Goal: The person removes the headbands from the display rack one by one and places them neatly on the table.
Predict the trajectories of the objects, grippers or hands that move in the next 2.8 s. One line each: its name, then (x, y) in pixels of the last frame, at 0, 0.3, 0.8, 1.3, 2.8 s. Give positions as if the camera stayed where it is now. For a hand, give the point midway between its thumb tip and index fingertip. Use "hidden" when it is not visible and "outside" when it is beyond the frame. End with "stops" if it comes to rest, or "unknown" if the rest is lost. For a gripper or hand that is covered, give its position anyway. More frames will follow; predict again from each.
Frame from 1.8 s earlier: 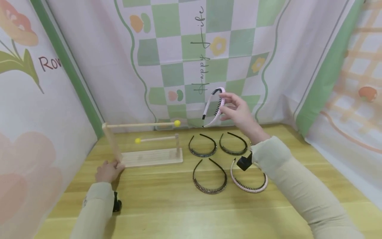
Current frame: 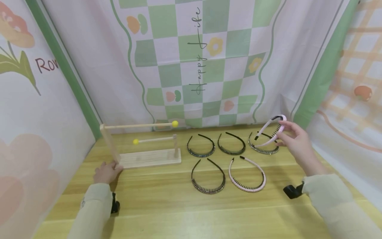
pale pink toothed headband: (272, 131) (276, 140) (283, 152) (290, 164) (287, 173)
right hand: (284, 127) (289, 136) (297, 152) (307, 169) (294, 186)

